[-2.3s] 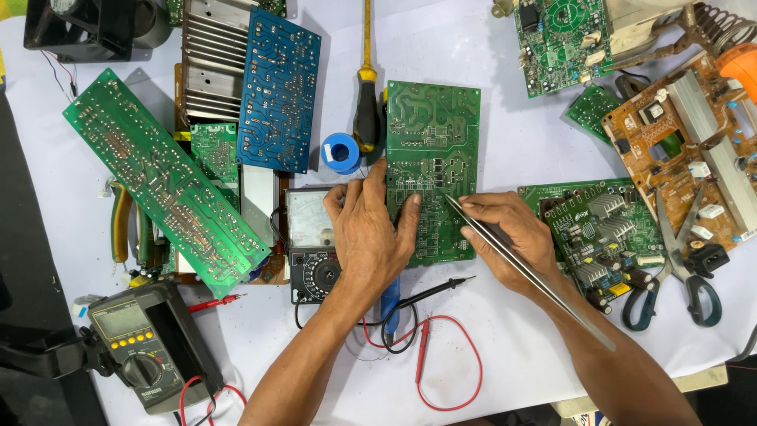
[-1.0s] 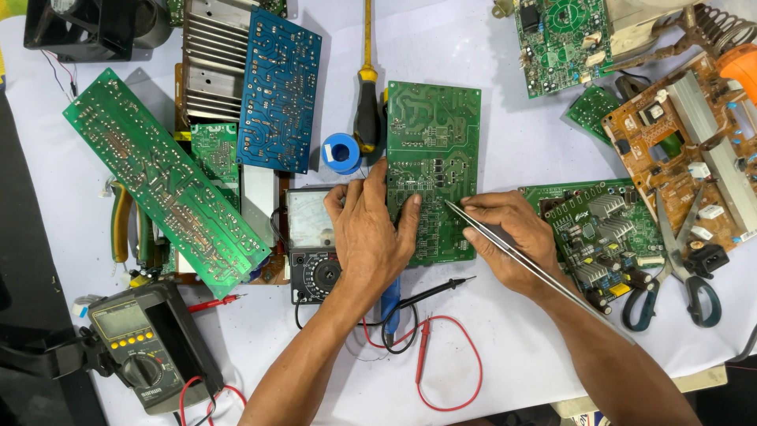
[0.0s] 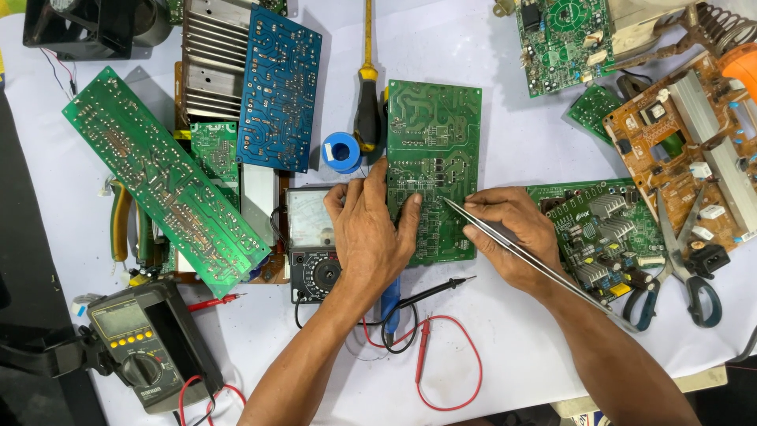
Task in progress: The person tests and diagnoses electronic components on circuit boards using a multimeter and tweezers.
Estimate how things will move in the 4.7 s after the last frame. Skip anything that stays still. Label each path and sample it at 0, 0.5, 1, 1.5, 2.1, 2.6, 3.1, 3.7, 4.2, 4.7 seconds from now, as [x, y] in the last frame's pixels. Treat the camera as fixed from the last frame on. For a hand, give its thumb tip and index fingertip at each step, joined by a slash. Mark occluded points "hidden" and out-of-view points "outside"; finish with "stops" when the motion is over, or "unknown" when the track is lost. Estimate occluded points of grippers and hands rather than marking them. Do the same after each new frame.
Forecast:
left hand: [416, 195]/[387, 159] [416, 195]/[387, 159] [416, 196]/[387, 158] [416, 196]/[387, 158] [342, 194]/[351, 152] [354, 204]/[378, 163] [356, 206]/[384, 170] [363, 208]/[392, 188] [382, 205]/[401, 193] [384, 204]/[400, 192]

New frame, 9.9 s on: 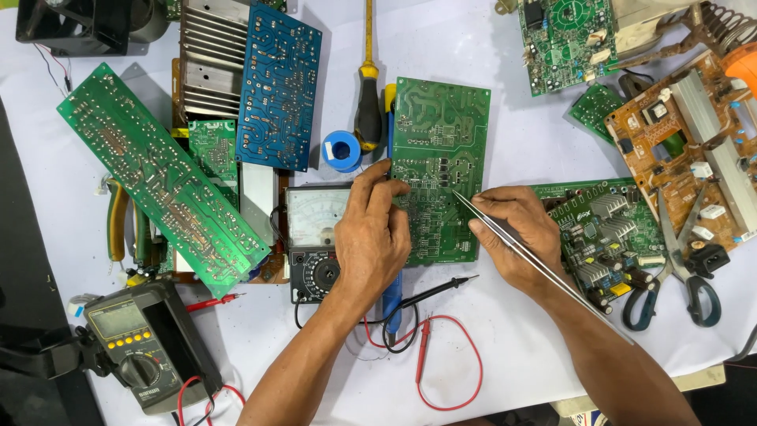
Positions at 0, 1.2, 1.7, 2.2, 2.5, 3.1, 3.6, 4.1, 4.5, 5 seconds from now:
long metal tweezers: [543, 267] [532, 253] [526, 259] [522, 263] [523, 265] [525, 267] [527, 261] stops
left hand: [387, 205]/[405, 191] [436, 208]/[446, 175] [436, 199]/[430, 159] [428, 198]/[425, 161] stops
right hand: [473, 220]/[474, 204] [444, 211]/[446, 200] [462, 209]/[466, 198] [453, 215]/[454, 206] [448, 222]/[449, 209] [448, 226]/[451, 214] [458, 218]/[462, 203] [464, 212]/[467, 197] stops

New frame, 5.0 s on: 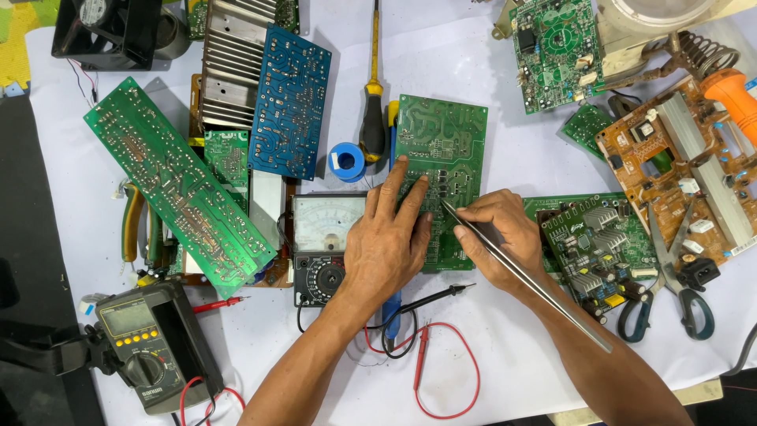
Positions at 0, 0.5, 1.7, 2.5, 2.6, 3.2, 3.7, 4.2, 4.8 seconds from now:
long metal tweezers: [526, 276] [529, 279] [518, 281] [505, 280] [504, 281] [501, 279] [500, 279] [534, 266] [507, 264]
right hand: [458, 228]/[460, 216] [449, 239]/[451, 227] [455, 232]/[457, 220] [442, 234]/[451, 224] [441, 235]/[450, 223] [442, 234]/[451, 223] [441, 233]/[450, 222] [458, 228]/[461, 225] [445, 223]/[449, 204]

